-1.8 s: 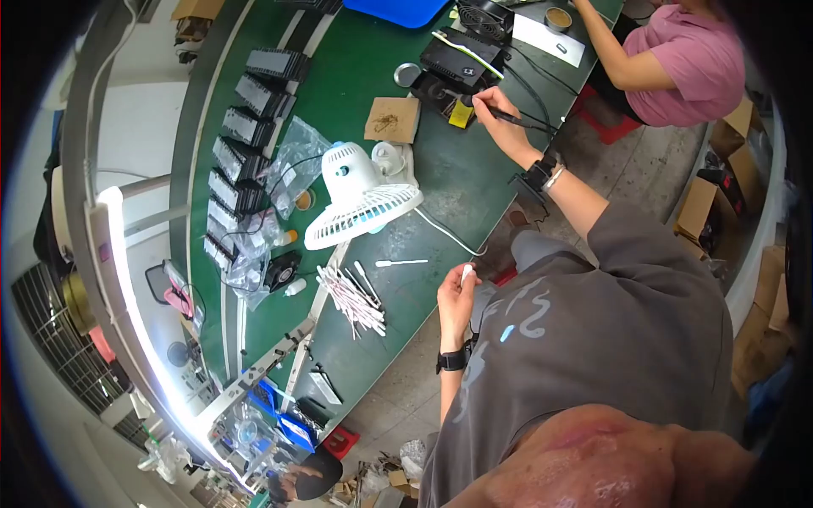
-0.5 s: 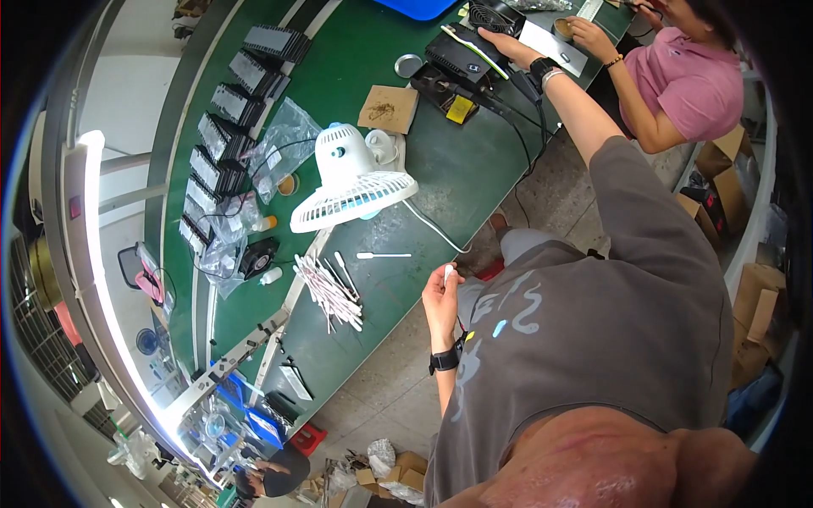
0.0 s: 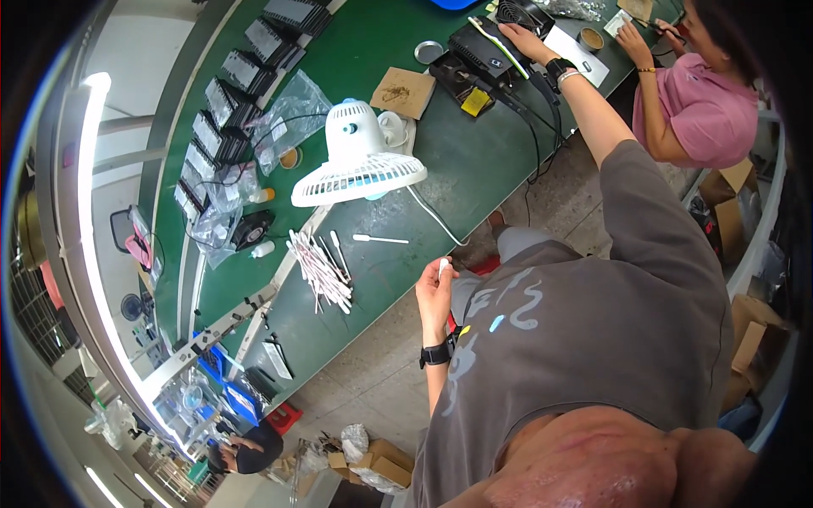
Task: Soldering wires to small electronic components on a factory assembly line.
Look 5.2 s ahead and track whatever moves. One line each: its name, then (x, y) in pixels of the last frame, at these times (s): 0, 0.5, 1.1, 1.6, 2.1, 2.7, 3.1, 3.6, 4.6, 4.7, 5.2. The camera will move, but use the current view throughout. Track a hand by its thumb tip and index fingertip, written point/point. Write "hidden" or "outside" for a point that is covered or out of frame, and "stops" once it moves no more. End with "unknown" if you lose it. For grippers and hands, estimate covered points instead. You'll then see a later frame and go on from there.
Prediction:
black soldering iron: (498, 94) (498, 94) (498, 94) (498, 94) (498, 94) (498, 94) (498, 94) (508, 105) (524, 125) (518, 125) (520, 138)
white stick-shaped component with wide tip: (442, 267) (440, 267) (419, 270) (391, 292) (371, 299) (370, 290) (377, 288) (401, 278) stops
left hand: (448, 265)/(450, 258) (446, 263)/(448, 256) (425, 268)/(427, 261) (392, 290)/(396, 281) (373, 299)/(379, 291) (374, 290)/(379, 282) (380, 289)/(384, 281) (401, 280)/(406, 276) (400, 275)/(403, 268) stops
right hand: (500, 28)/(500, 25) (506, 27)/(508, 29) (560, 440)/(534, 441) (389, 495)/(369, 486) (356, 474)/(334, 464) (394, 426)/(370, 410) (494, 169)/(486, 159) (528, 48)/(515, 58) (530, 119)/(523, 117) (518, 122)/(514, 117) (508, 132)/(506, 122)

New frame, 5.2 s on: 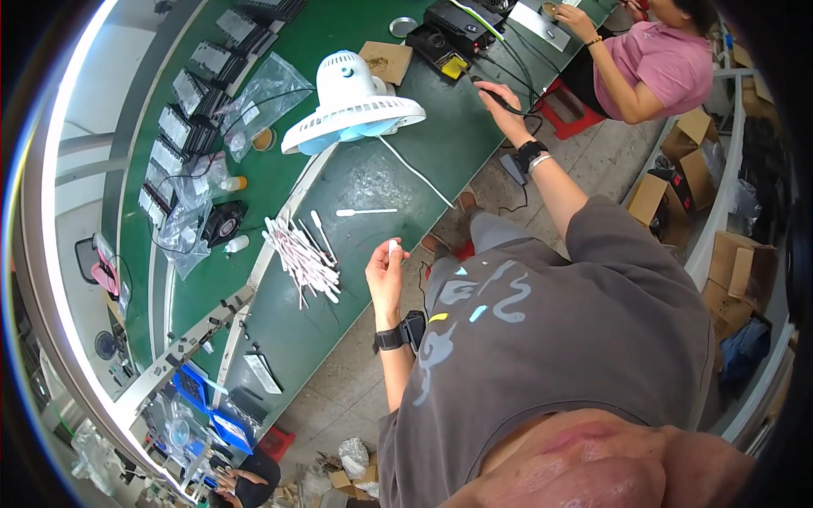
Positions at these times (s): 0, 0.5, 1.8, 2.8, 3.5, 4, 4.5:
black soldering iron: (494, 97) (500, 85) (469, 143) (443, 185) (440, 184) (440, 184) hidden
white stick-shaped component with wide tip: (391, 249) (393, 242) (397, 235) (411, 244) stops
left hand: (395, 246)/(397, 239) (396, 241)/(398, 235) (397, 234)/(404, 226) (412, 247)/(420, 239) stops
right hand: (482, 92)/(479, 84) (499, 79)/(492, 80) (469, 127)/(472, 139) (429, 170)/(440, 181) stops

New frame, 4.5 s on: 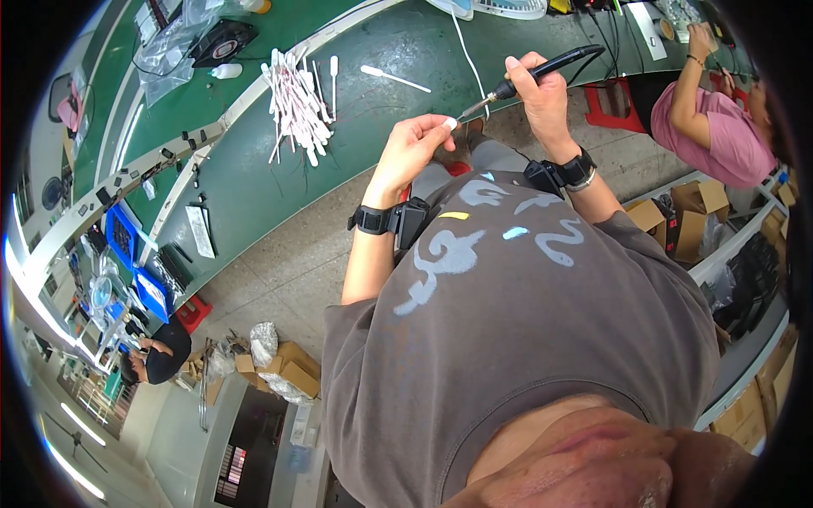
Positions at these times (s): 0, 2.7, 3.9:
black soldering iron: hidden (530, 80) (553, 75)

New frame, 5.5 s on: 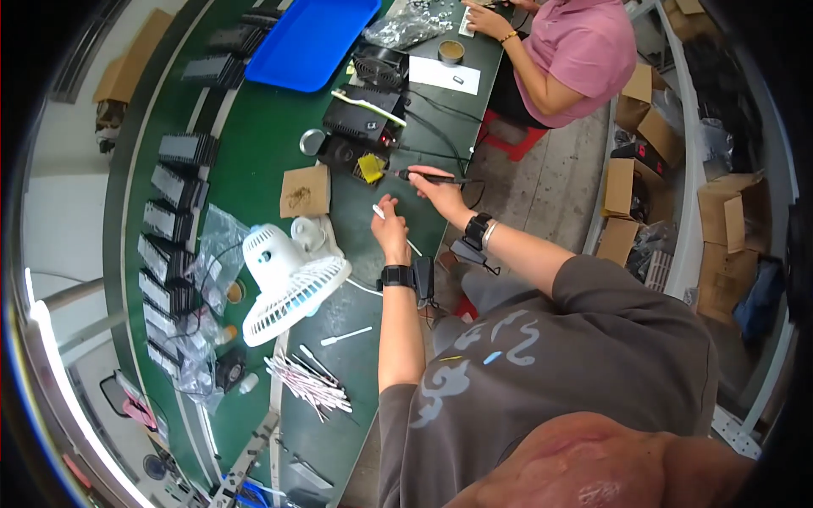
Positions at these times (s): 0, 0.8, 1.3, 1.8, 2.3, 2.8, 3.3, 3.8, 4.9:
black soldering iron: (419, 177) (425, 171) (420, 169) (419, 173) (420, 186) (421, 172) (429, 174) (452, 173) (394, 340)
white stick-shaped component with wide tip: (393, 226) (387, 215) (386, 217) (388, 214) (387, 210) (385, 215) (385, 213) (397, 240) (383, 380)
left hand: (388, 201)/(392, 195) (378, 192)/(367, 187) (378, 194)/(368, 188) (380, 191)/(371, 183) (385, 192)/(373, 179) (381, 196)/(370, 183) (381, 194)/(369, 182) (398, 238)/(396, 229) (381, 385)/(386, 374)
right hand: (414, 174)/(410, 170) (415, 169)/(414, 169) (412, 165)/(412, 170) (412, 169)/(413, 174) (414, 189)/(411, 181) (413, 175)/(411, 170) (421, 174)/(421, 172) (449, 170)/(444, 169) (373, 327)/(389, 331)

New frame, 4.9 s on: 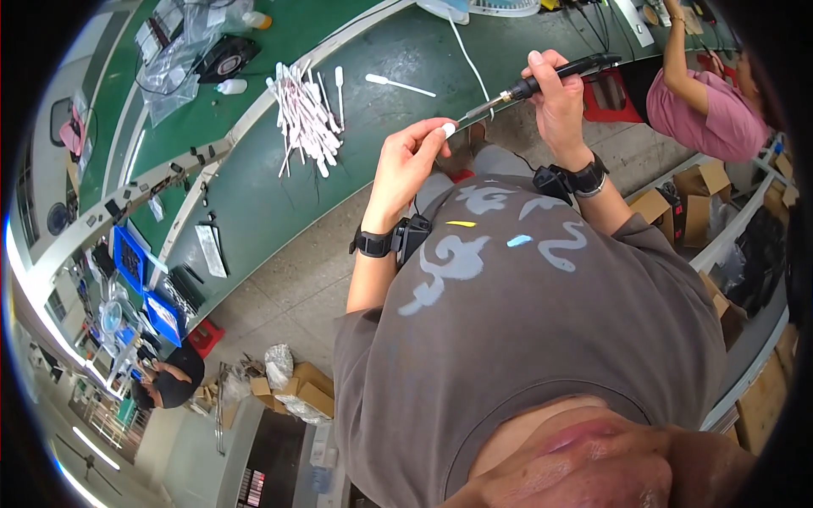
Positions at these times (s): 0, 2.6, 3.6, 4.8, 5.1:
black soldering iron: (533, 85) (504, 97) (507, 101) (518, 83) (519, 87)
white stick-shaped component with wide tip: (447, 131) (431, 139) hidden (391, 160) (387, 159)
left hand: (443, 133)/(452, 129) (426, 143)/(434, 137) unknown
right hand: (532, 56)/(536, 74) (494, 74)/(510, 95) (496, 76)/(512, 97) (526, 52)/(529, 75) (528, 59)/(528, 77)

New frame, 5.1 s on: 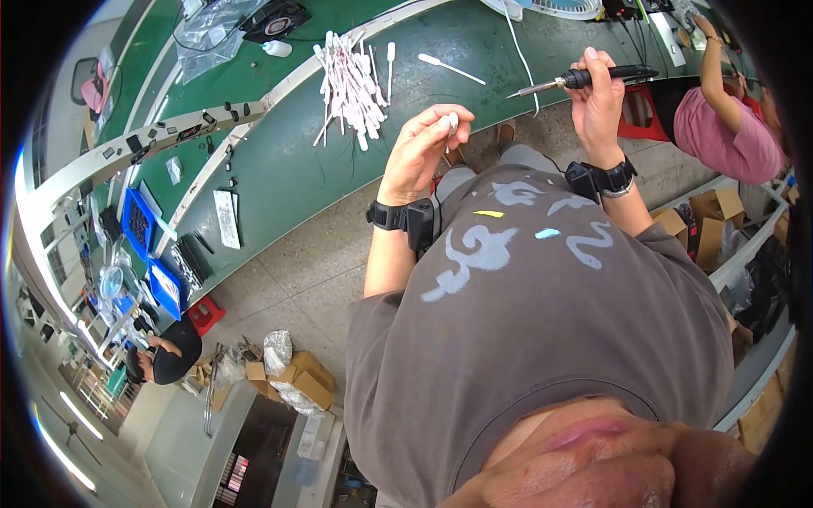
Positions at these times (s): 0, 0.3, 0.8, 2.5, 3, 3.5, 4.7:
black soldering iron: (581, 79) (567, 93) (554, 95) (570, 74) (566, 76) (569, 68) (580, 68)
white stick-shaped component with wide tip: (452, 124) (468, 118) (472, 120) (449, 123) (445, 125) (311, 172) (310, 172)
left hand: (450, 122)/(467, 118) (465, 122)/(474, 114) (468, 124)/(474, 114) (452, 120)/(464, 118) (449, 125)/(459, 122) (317, 147)/(313, 147) (435, 54)/(415, 60)
right hand: (591, 55)/(590, 71) (573, 68)/(578, 88) (545, 73)/(561, 92) (576, 51)/(580, 70) (571, 51)/(575, 70) (575, 48)/(574, 63) (588, 54)/(579, 59)

